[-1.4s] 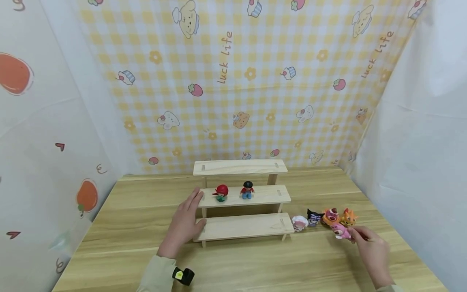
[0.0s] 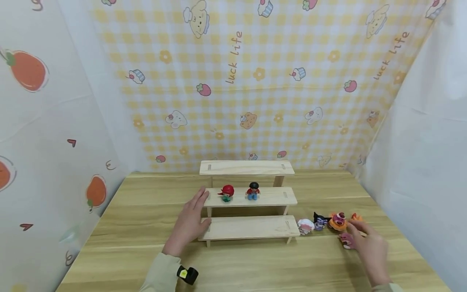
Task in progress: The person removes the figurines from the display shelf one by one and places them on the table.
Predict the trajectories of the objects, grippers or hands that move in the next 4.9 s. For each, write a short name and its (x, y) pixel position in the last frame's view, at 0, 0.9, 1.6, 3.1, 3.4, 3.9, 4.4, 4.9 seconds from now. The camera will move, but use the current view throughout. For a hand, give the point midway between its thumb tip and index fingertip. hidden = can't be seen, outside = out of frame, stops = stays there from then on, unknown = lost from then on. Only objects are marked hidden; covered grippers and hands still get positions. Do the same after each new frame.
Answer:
black-capped figurine with red top and blue trousers: (253, 191) (253, 191) (253, 191) (312, 210) (324, 220) (333, 233) (333, 236) (333, 237)
right hand: (348, 225) (286, 189) (253, 182) (312, 203) (327, 212) (333, 229) (335, 232) (332, 225)

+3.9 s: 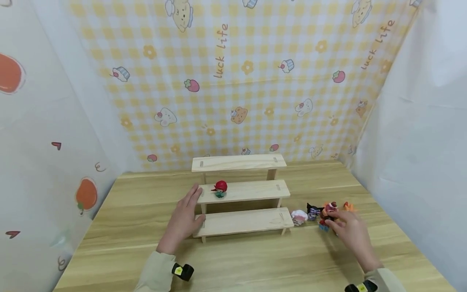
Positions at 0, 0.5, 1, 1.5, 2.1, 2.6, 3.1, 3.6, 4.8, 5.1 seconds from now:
red-haired mermaid figurine: (220, 189) (220, 189) (220, 189) (220, 189) (220, 189) (220, 189) (222, 189) (247, 189) (313, 225) (309, 227)
right hand: (326, 220) (328, 223) (325, 216) (293, 195) (243, 184) (217, 184) (216, 186) (241, 185) (308, 224) (304, 227)

